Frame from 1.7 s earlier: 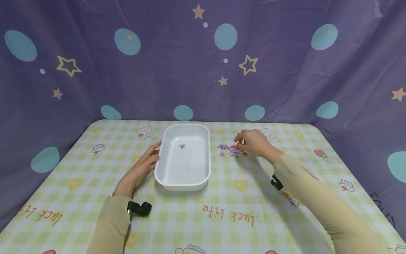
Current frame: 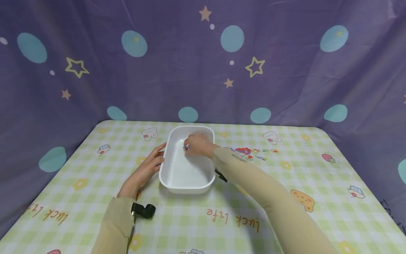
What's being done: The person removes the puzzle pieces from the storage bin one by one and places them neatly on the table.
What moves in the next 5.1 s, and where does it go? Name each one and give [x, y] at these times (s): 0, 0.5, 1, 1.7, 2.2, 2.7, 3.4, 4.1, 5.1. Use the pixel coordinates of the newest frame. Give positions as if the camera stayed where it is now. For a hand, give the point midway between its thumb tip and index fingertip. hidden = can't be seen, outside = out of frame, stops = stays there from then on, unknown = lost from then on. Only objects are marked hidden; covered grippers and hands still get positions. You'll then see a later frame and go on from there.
small colorful puzzle piece: [187, 147] [188, 148] [189, 148] hidden hidden [193, 148] [208, 144] [239, 147] [270, 155]
right hand: [181, 151] [182, 153] [183, 154] [185, 154] [185, 153] [186, 151] [203, 144] [236, 147] [265, 155]

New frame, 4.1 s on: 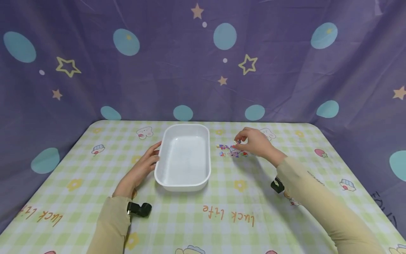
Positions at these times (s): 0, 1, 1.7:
small colorful puzzle piece: [233, 145] [264, 152] [267, 155]
right hand: [230, 144] [259, 152] [263, 155]

